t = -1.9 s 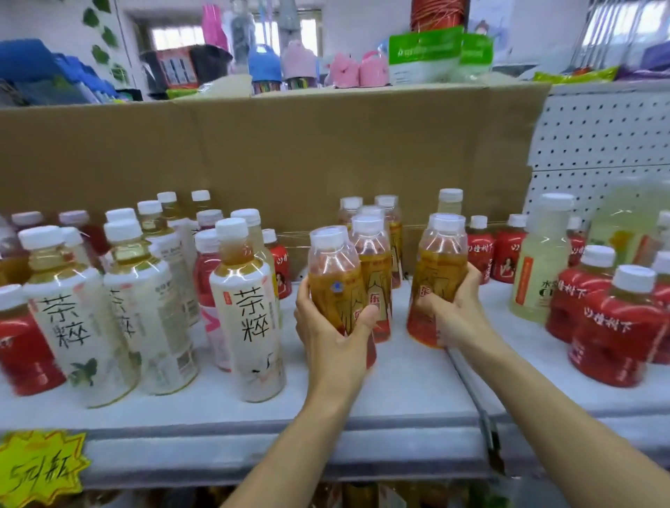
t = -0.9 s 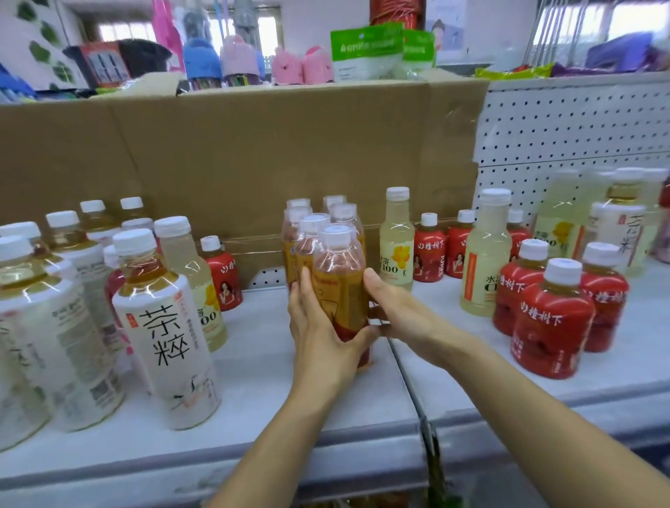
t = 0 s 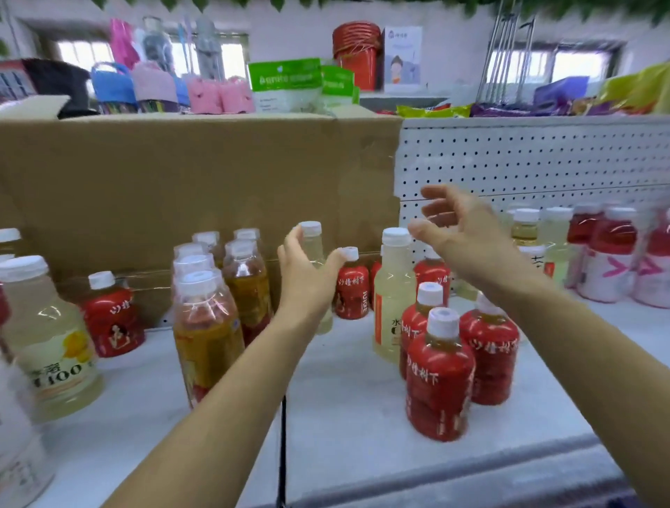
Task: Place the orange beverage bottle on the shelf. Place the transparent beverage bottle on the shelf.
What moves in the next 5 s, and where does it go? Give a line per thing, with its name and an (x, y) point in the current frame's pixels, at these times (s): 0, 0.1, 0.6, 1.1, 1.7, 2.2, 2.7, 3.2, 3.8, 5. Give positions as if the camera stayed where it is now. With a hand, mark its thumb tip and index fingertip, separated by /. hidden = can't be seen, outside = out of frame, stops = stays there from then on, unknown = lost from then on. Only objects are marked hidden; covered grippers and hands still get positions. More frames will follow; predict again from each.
pale translucent C100 bottle: (314, 262) (314, 262) (315, 291) (301, 367) (383, 473) outside outside (582, 286) (580, 279) (580, 279)
pale translucent C100 bottle: (395, 293) (395, 293) (384, 297) (356, 347) (495, 441) outside outside (631, 279) (615, 277) (615, 277)
small red hawthorn drink bottle: (440, 377) (440, 377) (440, 377) (440, 377) (440, 377) (440, 377) (440, 377) (440, 377) (440, 377) (385, 314)
small red hawthorn drink bottle: (419, 327) (419, 327) (419, 327) (419, 327) (419, 327) (419, 327) (419, 327) (419, 327) (419, 327) (408, 287)
small red hawthorn drink bottle: (489, 351) (489, 351) (489, 351) (489, 351) (489, 351) (489, 351) (489, 351) (489, 351) (489, 351) (440, 309)
left hand: (344, 245)/(304, 220) (334, 234)/(290, 220) (323, 242)/(310, 243) (311, 287)/(305, 286) (407, 347)/(390, 349) outside outside (623, 237)/(580, 231) (612, 353)/(595, 291) (414, 326)/(359, 279)
right hand: (408, 220)/(416, 192) (388, 245)/(401, 216) (371, 271)/(368, 258) (330, 310)/(329, 288) (492, 350)/(479, 320) outside outside (631, 235)/(622, 231) (634, 302)/(639, 259) (440, 325)/(446, 268)

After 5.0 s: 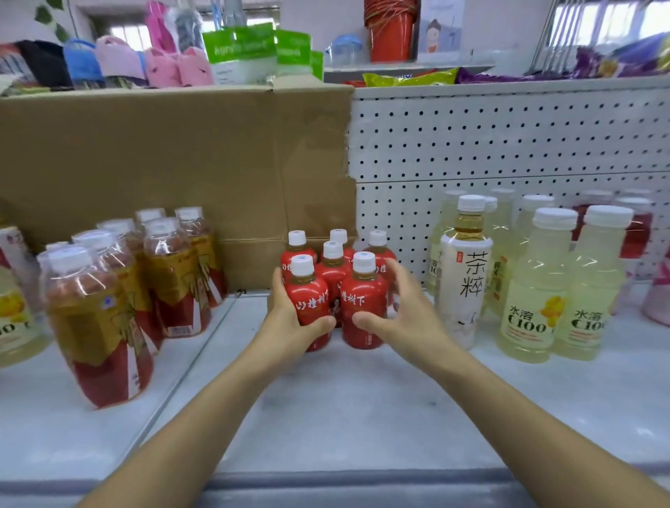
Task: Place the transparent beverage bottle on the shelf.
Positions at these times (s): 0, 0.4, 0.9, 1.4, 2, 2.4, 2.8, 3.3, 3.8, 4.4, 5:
white-label tea bottle: (463, 272) (459, 275) (415, 322) (2, 399) outside outside outside outside outside outside outside
left hand: (334, 320)/(285, 265) (342, 325)/(297, 254) (308, 366)/(277, 312) (85, 475)/(43, 367) outside outside outside outside outside outside outside
right hand: (349, 322)/(376, 259) (429, 263)/(485, 215) (382, 314)/(402, 282) outside outside outside outside outside outside outside outside

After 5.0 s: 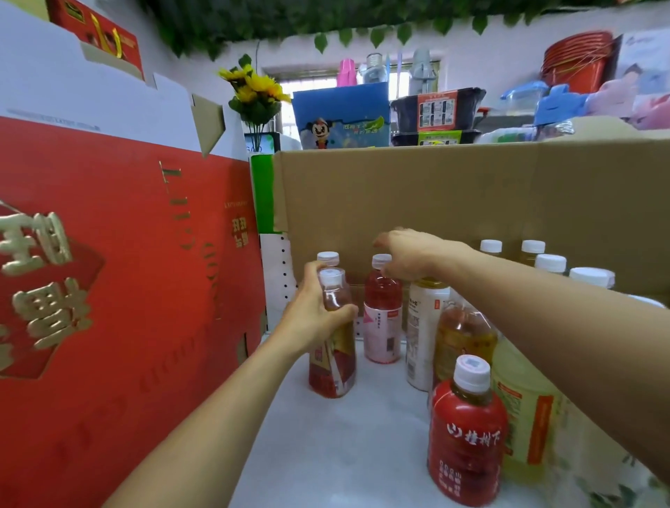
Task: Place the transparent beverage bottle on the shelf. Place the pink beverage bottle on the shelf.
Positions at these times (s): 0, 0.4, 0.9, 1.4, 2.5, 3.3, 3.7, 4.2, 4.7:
orange tea bottle with gold and red label: (332, 337) (294, 340) (293, 323) stops
pink vitamin water bottle: (328, 264) (328, 264) (329, 311) (322, 362) (296, 436) hidden hidden hidden hidden
pink vitamin water bottle: (382, 311) (383, 312) (380, 314) (383, 363) (380, 435) hidden hidden hidden hidden
left hand: (358, 307)/(330, 265) (324, 271)/(297, 229) (336, 282)/(341, 258) (331, 310)/(336, 280) (343, 437)/(283, 346) unknown
right hand: (382, 263)/(375, 242) (378, 271)/(375, 257) (383, 291)/(374, 275) (381, 317)/(362, 295) (338, 436)/(375, 355) unknown

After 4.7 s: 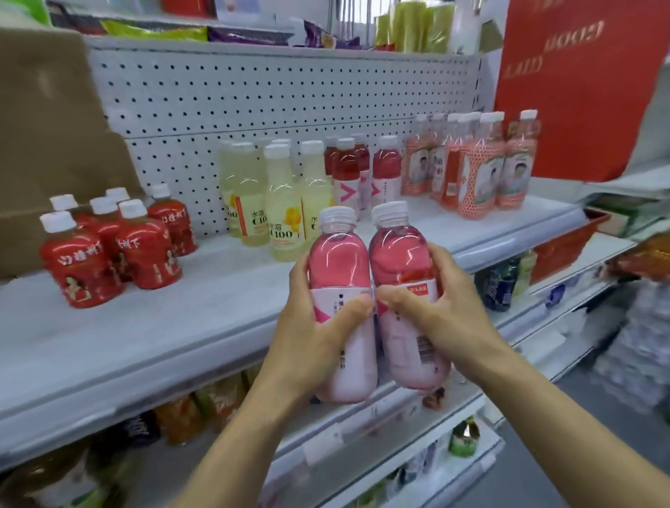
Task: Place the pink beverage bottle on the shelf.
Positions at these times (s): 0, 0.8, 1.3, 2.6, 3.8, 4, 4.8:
pink vitamin water bottle: (341, 306) (378, 195) (375, 188) hidden hidden hidden hidden
pink vitamin water bottle: (408, 299) (418, 188) (407, 182) hidden hidden hidden hidden
left hand: (372, 301)/(328, 247) (406, 197)/(367, 179) (394, 206)/(353, 182) outside unknown
right hand: (379, 294)/(398, 247) (401, 191)/(417, 166) (397, 205)/(417, 172) outside unknown

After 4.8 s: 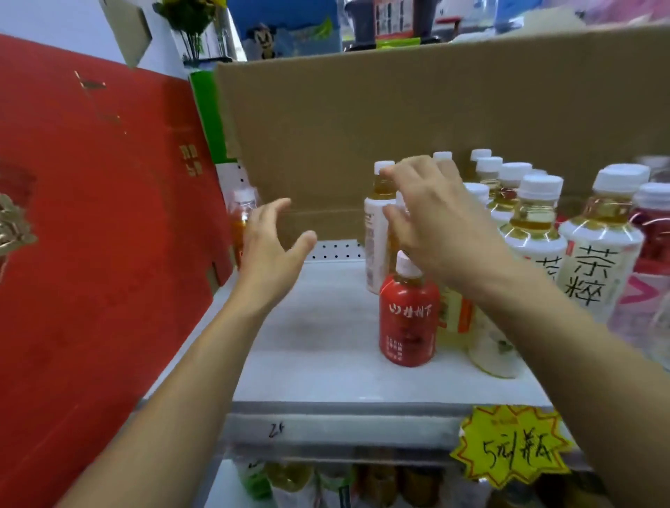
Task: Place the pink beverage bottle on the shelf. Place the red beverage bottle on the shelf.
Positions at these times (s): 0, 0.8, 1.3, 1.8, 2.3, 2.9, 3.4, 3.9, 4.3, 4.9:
orange tea bottle with gold and red label: (244, 225) (262, 263) (262, 283) (306, 329) (581, 425) outside outside outside outside outside
orange tea bottle with gold and red label: (396, 241) (331, 273) (315, 278) (409, 337) outside outside outside outside outside outside
left hand: (310, 230)/(289, 198) (281, 231)/(248, 216) (286, 279)/(254, 249) (356, 322)/(311, 294) outside outside outside outside outside outside
right hand: (390, 205)/(384, 175) (298, 208)/(309, 212) (278, 279)/(312, 250) (382, 335)/(413, 292) outside outside outside outside outside outside

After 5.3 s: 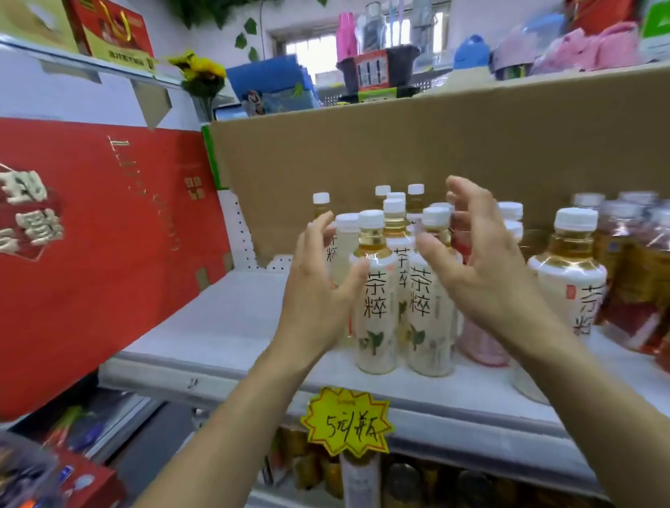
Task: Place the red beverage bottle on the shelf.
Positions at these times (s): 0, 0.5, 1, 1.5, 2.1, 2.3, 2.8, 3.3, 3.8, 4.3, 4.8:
small red hawthorn drink bottle: (308, 311) (308, 311) (297, 310) (200, 310) stops
pale translucent C100 bottle: (347, 257) (347, 257) (342, 282) (235, 283) stops
white-label tea bottle with green leaves: (374, 295) (374, 295) (374, 295) (374, 295) (374, 295) (362, 282) (316, 259) (314, 246) stops
white-label tea bottle with green leaves: (431, 299) (431, 299) (431, 299) (431, 299) (431, 299) (425, 297) (348, 281) (335, 272) (325, 256) stops
white-label tea bottle: (565, 299) (565, 299) (565, 299) (565, 299) (565, 299) (565, 299) (565, 299) (565, 299) (565, 299) (492, 313) (367, 284)
left hand: (366, 258)/(337, 213) (334, 242)/(327, 222) (317, 306)/(300, 275) (214, 303)/(198, 265) (404, 312)/(350, 228) (390, 298)/(350, 233) (335, 250)/(309, 217) (363, 307)/(295, 231) (423, 268)/(398, 211) (468, 300)/(442, 244) (388, 252)/(360, 199)
right hand: (418, 235)/(445, 176) (371, 206)/(381, 169) (332, 232)/(328, 229) (214, 233)/(210, 230) (362, 189)/(370, 191) (397, 236)/(405, 227) (332, 218)/(347, 210) (359, 255)/(397, 243) (463, 254)/(476, 218) (453, 311)/(507, 278) (461, 274)/(525, 236)

